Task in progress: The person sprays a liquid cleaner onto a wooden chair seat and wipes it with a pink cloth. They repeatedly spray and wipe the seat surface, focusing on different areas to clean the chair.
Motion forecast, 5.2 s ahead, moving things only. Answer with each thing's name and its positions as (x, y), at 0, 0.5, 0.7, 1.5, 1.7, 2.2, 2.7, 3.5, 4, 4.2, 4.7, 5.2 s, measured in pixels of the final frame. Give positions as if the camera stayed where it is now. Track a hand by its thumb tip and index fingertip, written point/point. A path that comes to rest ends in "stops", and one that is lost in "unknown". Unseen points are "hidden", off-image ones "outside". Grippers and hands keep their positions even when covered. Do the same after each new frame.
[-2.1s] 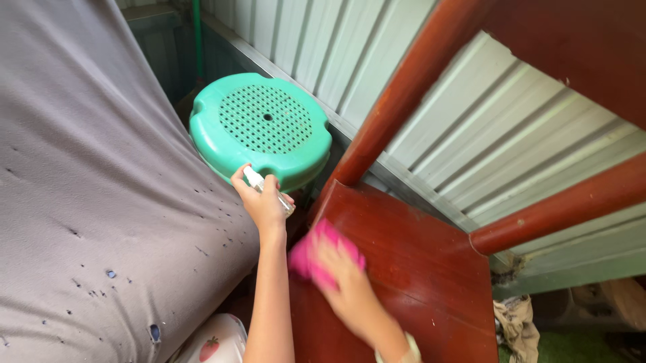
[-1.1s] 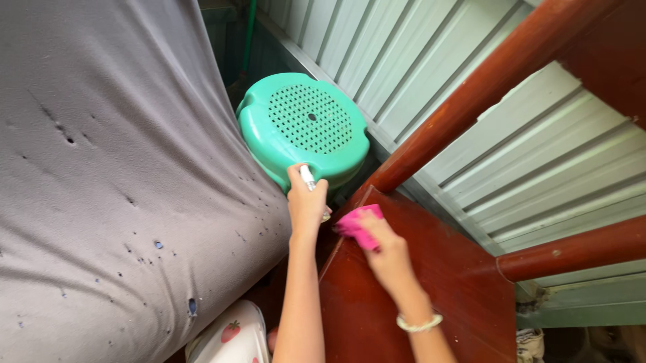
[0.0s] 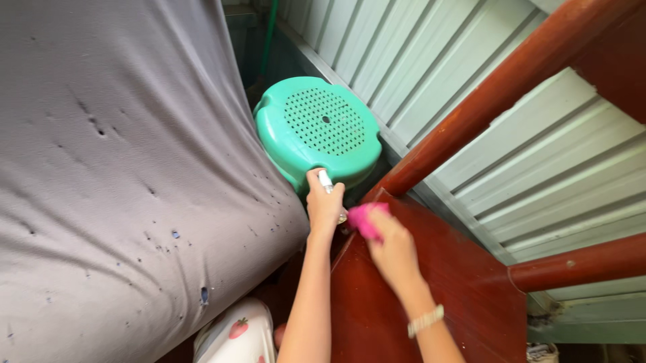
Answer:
pink cloth: (367, 219) (355, 290) (369, 255) (387, 246) (407, 292) (395, 231) (403, 228) (438, 233) (429, 318) (447, 252) (470, 264) (452, 315)
small clear spray bottle with white nozzle: (332, 196) (333, 196) (336, 194) (358, 203) (363, 199) (372, 212) (376, 218) (374, 201) (369, 198) (371, 202) (382, 208) (423, 226)
left hand: (337, 186)/(321, 172) (342, 184)/(326, 168) (346, 185)/(331, 169) (368, 196)/(355, 176) (373, 192)/(359, 173) (384, 204)/(373, 183) (391, 216)/(389, 195) (384, 200)/(380, 175) (379, 196)/(374, 172) (383, 199)/(377, 174) (395, 207)/(390, 180) (430, 239)/(436, 211)
right hand: (372, 234)/(367, 215) (364, 300)/(355, 273) (367, 265)/(368, 242) (380, 262)/(384, 242) (415, 311)/(407, 283) (400, 246)/(399, 222) (409, 249)/(402, 219) (441, 244)/(433, 217) (428, 334)/(414, 322) (440, 258)/(451, 237) (465, 268)/(474, 251) (479, 313)/(467, 300)

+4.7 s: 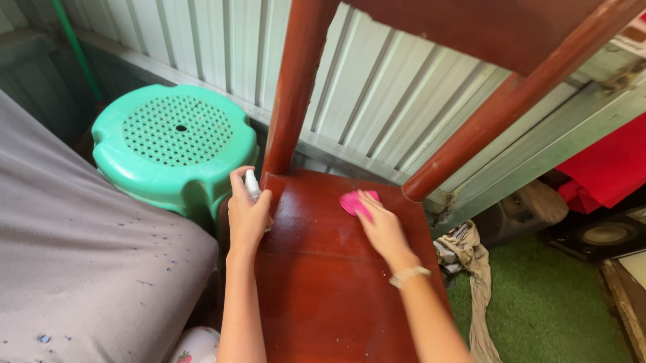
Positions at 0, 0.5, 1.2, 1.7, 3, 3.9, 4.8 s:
pink cloth: (358, 204) (362, 254) (372, 220) (378, 218) (366, 177) (360, 229) (384, 178)
small clear spray bottle with white nozzle: (256, 198) (298, 195) (354, 213) (365, 221) (326, 205) (314, 197) (376, 228)
left hand: (266, 191)/(252, 168) (309, 204)/(304, 176) (360, 230)/(361, 203) (370, 234)/(371, 208) (336, 206)/(326, 177) (324, 197)/(312, 170) (379, 239)/(378, 207)
right hand: (356, 209)/(357, 190) (379, 241)/(369, 234) (388, 218)/(374, 207) (392, 216)/(378, 203) (362, 182)/(364, 170) (371, 247)/(353, 227) (384, 185)/(384, 170)

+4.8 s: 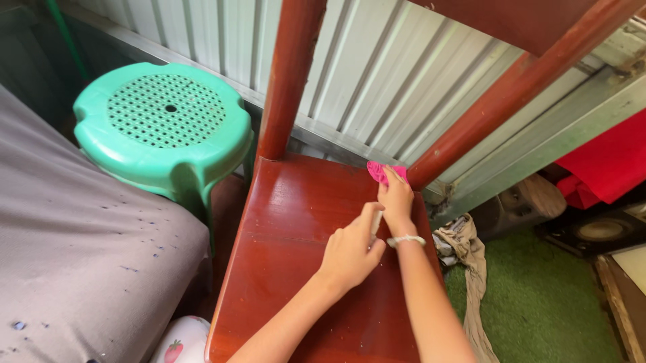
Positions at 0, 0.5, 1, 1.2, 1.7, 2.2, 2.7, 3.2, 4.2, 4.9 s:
pink cloth: (386, 173) (393, 183) (417, 204) (413, 213) (415, 223) (395, 174) (412, 204) (430, 239) (416, 254) (443, 240)
small clear spray bottle with white nozzle: (376, 227) (366, 221) (361, 222) (363, 217) (368, 219) (368, 220) (355, 216) (361, 212) (364, 216) (352, 208)
left hand: (378, 239)/(378, 205) (373, 231)/(370, 197) (370, 232)/(364, 200) (371, 233)/(365, 199) (378, 231)/(372, 195) (377, 231)/(372, 199) (367, 223)/(360, 191) (365, 226)/(364, 192) (366, 227)/(369, 192) (358, 219)/(356, 184)
right hand: (385, 181)/(385, 165) (390, 188)/(393, 176) (417, 214)/(417, 194) (420, 229)/(414, 207) (422, 239)/(414, 218) (400, 180)/(401, 171) (412, 215)/(411, 195) (444, 255)/(429, 225) (415, 271)/(412, 250) (440, 242)/(445, 236)

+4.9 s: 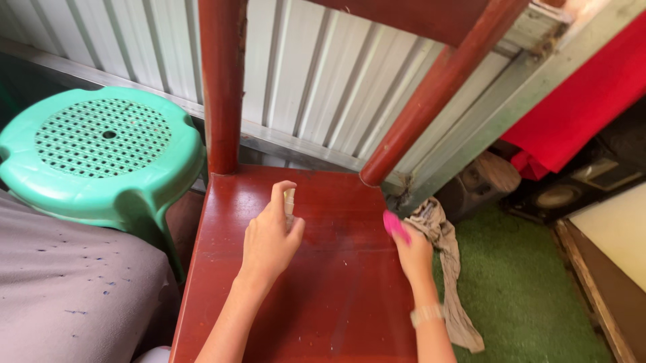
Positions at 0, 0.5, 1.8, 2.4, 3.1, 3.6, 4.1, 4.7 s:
pink cloth: (396, 227) (384, 227) (386, 248) (299, 201) (221, 194) (209, 233) (231, 300) (290, 321)
small clear spray bottle with white nozzle: (289, 211) (291, 210) (227, 196) (168, 196) (162, 200) (139, 208) (79, 301) outside
left hand: (297, 221)/(289, 187) (299, 221)/(293, 187) (237, 200)/(221, 170) (181, 193)/(150, 166) (173, 194)/(140, 172) (151, 203)/(114, 183) (85, 282)/(42, 262) outside
right hand: (393, 229)/(398, 222) (387, 231)/(390, 222) (395, 261)/(390, 241) (308, 213)/(292, 206) (233, 199)/(215, 185) (221, 230)/(196, 226) (233, 297)/(220, 293) (299, 312)/(290, 292)

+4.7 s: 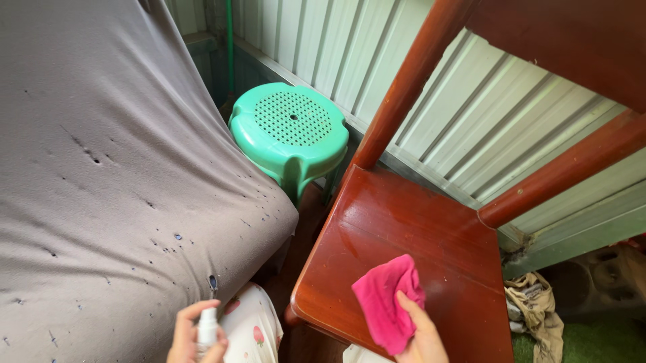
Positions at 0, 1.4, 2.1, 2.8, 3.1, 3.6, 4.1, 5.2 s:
pink cloth: (390, 300) (361, 308) (372, 305) (391, 217) (432, 189) (409, 224) (377, 235) (339, 206)
small clear spray bottle with white nozzle: (208, 338) (333, 349) (326, 324) (326, 269) (328, 267) (325, 267) (321, 265) (334, 262)
left hand: (223, 337)/(210, 303) (338, 355)/(340, 314) (336, 317)/(328, 304) (340, 266)/(328, 235) (340, 268)/(328, 238) (338, 269)/(323, 236) (336, 264)/(318, 236) (346, 265)/(337, 232)
right hand: (403, 295)/(395, 278) (390, 302)/(364, 285) (405, 299)/(384, 280) (388, 238)/(382, 214) (422, 191)/(425, 176) (406, 237)/(400, 216) (384, 248)/(368, 228) (340, 222)/(332, 206)

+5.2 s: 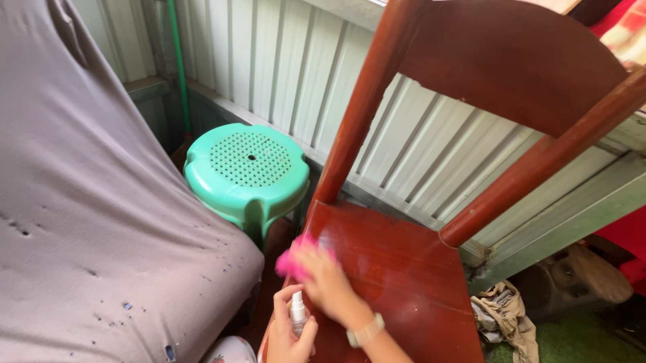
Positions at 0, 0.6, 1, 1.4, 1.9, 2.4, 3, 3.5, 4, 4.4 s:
pink cloth: (299, 258) (299, 240) (327, 221) (321, 267) (312, 257) (296, 269) (296, 273) (342, 248) (387, 241) (415, 294)
right hand: (302, 274)/(291, 259) (301, 255)/(289, 251) (330, 229)/(323, 211) (333, 282)/(316, 265) (325, 269)/(311, 248) (307, 287)/(290, 270) (310, 290)/(292, 269) (347, 262)/(336, 236) (380, 246)/(385, 225) (415, 306)/(415, 279)

